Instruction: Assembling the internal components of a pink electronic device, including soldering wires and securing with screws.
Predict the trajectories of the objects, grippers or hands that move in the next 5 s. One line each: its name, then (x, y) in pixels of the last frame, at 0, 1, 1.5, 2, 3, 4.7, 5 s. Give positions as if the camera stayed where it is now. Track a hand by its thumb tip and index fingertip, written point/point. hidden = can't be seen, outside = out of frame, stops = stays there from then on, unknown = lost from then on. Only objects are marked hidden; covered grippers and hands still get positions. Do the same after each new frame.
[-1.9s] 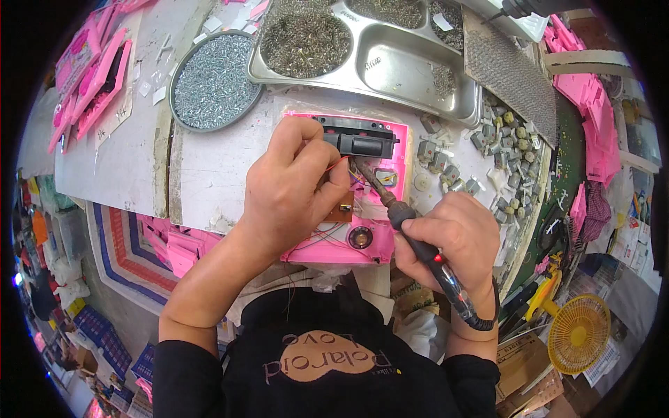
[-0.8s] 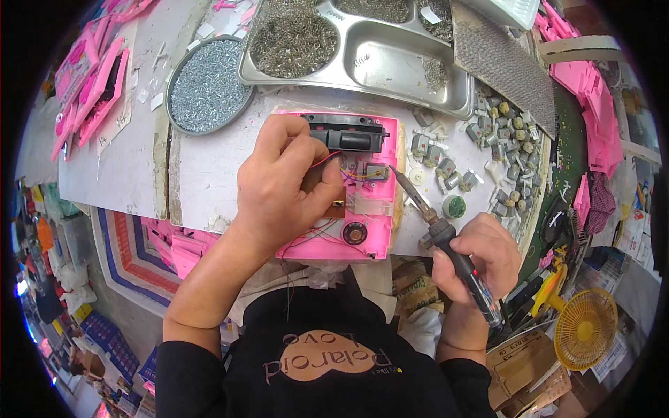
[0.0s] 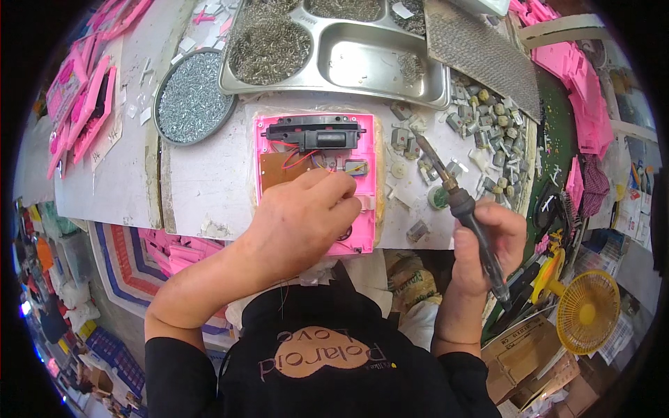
soldering iron: (467, 214) (447, 251) (425, 250) (423, 246) (430, 253) (578, 257) hidden
left hand: (342, 218)/(352, 204) (323, 221)/(332, 213) (322, 224)/(331, 214) (322, 224)/(330, 212) (324, 224)/(333, 215) (301, 219)/(320, 208) (289, 227)/(308, 214)
right hand: (450, 234)/(484, 207) (440, 265)/(447, 245) (406, 260)/(412, 244) (402, 255)/(409, 235) (410, 262)/(419, 244) (576, 238)/(570, 235) (506, 244)/(514, 231)

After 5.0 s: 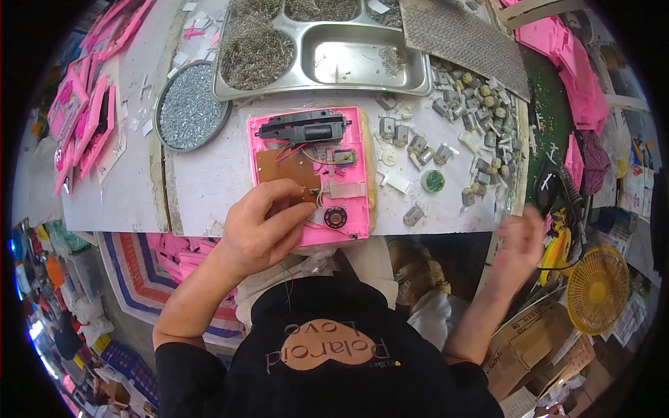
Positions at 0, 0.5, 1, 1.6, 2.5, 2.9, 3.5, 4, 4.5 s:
pink device housing with circuit board and speaker: (309, 178) (323, 180) (322, 181) (309, 176) (314, 178) (314, 187) (319, 183) (311, 182) (311, 181)
pink plastic back cover: hidden hidden hidden hidden (570, 153) (565, 111) (325, 177) (311, 179) (309, 178)
left hand: (293, 220)/(309, 206) (325, 182)/(338, 164) (322, 177)/(339, 155) (321, 179)/(328, 163) (328, 163)/(333, 152) (342, 155)/(353, 127) (301, 197)/(256, 129) (292, 202)/(250, 145) (283, 210)/(259, 162)
right hand: (507, 225)/(515, 211) (356, 164)/(374, 160) (358, 157)/(374, 159) (349, 180)/(356, 172) (567, 147)/(569, 139) (615, 154)/(610, 90) (360, 216)/(393, 151) (353, 209)/(358, 151) (356, 211)/(352, 159)

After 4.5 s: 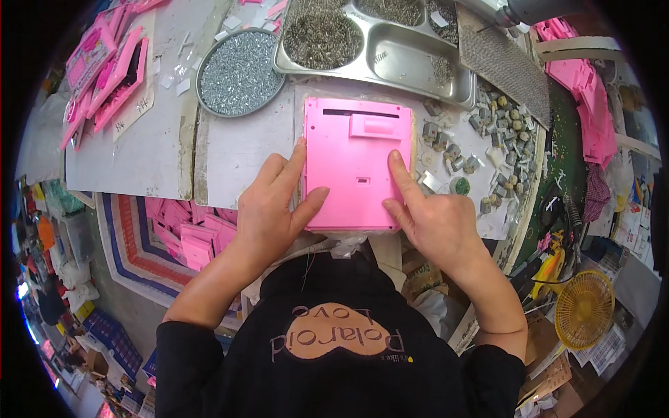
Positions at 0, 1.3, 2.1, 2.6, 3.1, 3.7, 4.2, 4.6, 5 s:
left hand: (321, 191)/(305, 139) (248, 100)/(239, 100) (332, 198)/(330, 200) (338, 226)/(338, 231) (310, 124)/(296, 131) (266, 83)/(251, 86) (314, 129)/(314, 122) (377, 214)/(384, 202) (249, 89)/(238, 81)
right hand: (390, 202)/(395, 153) (423, 99)/(420, 95) (386, 169)/(381, 144) (359, 229)/(369, 215) (448, 166)/(450, 160) (398, 169)/(408, 167) (396, 171)/(408, 166) (426, 174)/(438, 170) (547, 76)/(543, 52)

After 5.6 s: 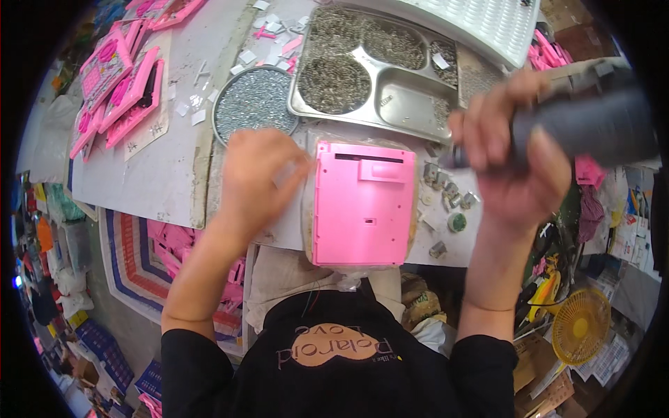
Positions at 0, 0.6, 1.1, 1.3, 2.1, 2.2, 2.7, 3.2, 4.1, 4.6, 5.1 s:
gray electric screwdriver: (565, 131) (551, 315) (546, 315) (533, 316) (516, 324) (499, 315) (497, 275) (520, 154) (499, 265) (510, 277) (480, 265)
left hand: (302, 166)/(295, 162) (384, 265)/(390, 254) (389, 277)/(394, 268) (373, 249)/(374, 240) (363, 240)/(366, 234) (365, 239)/(367, 234) (363, 243)/(366, 235) (365, 244)/(364, 240) (351, 234)/(347, 231) (357, 235)/(354, 227) (345, 230)/(341, 213)
right hand: (550, 154)/(510, 79) (519, 360)/(533, 308) (509, 356)/(515, 308) (479, 337)/(491, 299) (424, 316)/(443, 303) (415, 306)/(434, 292) (416, 253)/(433, 238) (456, 146)/(456, 140) (414, 283)/(414, 247) (471, 321)/(459, 268) (435, 314)/(422, 248)

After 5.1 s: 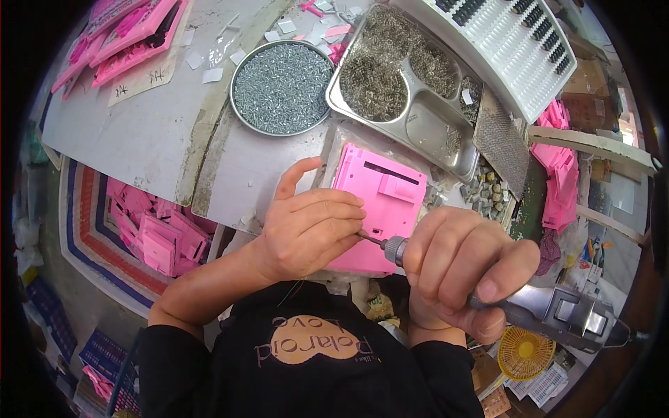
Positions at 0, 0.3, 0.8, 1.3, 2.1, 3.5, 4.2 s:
gray electric screwdriver: (517, 301) (516, 186) (492, 172) (486, 205) (510, 269) (469, 330) (467, 337)
left hand: (354, 237)/(358, 221) (279, 105)/(275, 96) (296, 99)/(279, 98) (315, 183)/(314, 168) (320, 170)/(328, 134) (321, 266)/(321, 251) (312, 263)/(342, 230)
right hand: (492, 333)/(490, 287) (478, 171)/(465, 135) (364, 134)/(391, 127) (382, 179)/(397, 163) (442, 305)/(447, 243) (406, 385)/(406, 326) (393, 341)/(398, 313)

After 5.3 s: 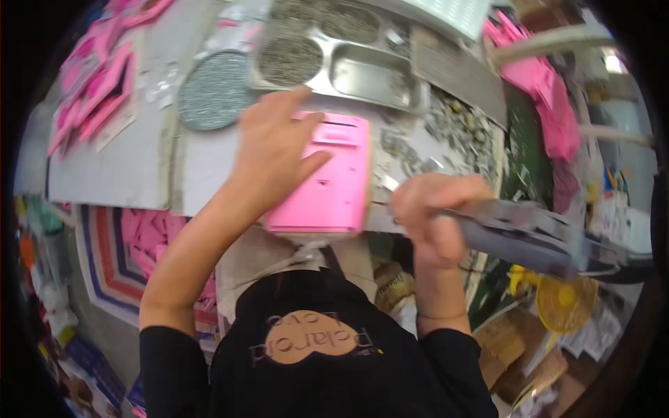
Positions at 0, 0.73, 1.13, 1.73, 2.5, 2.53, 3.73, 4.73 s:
pink device housing with circuit board and speaker: (320, 176) (172, 259) hidden hidden hidden hidden hidden hidden
pink plastic back cover: (321, 172) (171, 257) hidden hidden hidden hidden hidden hidden
gray electric screwdriver: (502, 232) (539, 168) (541, 177) outside stops
pink device housing with circuit board and loose wires: hidden hidden (74, 64) (215, 92) (319, 172) stops
left hand: (318, 148)/(317, 120) (141, 253)/(135, 265) (79, 73)/(76, 83) (158, 138)/(155, 124) (256, 183)/(281, 162) (260, 187)/(285, 164) (279, 275)/(278, 264) (277, 247)/(277, 238)
right hand: (419, 221)/(423, 194) (520, 157)/(507, 133) (516, 162)/(504, 139) (431, 132)/(358, 105) (351, 174)/(357, 154) (351, 175)/(357, 156) (282, 241)/(285, 223) outside

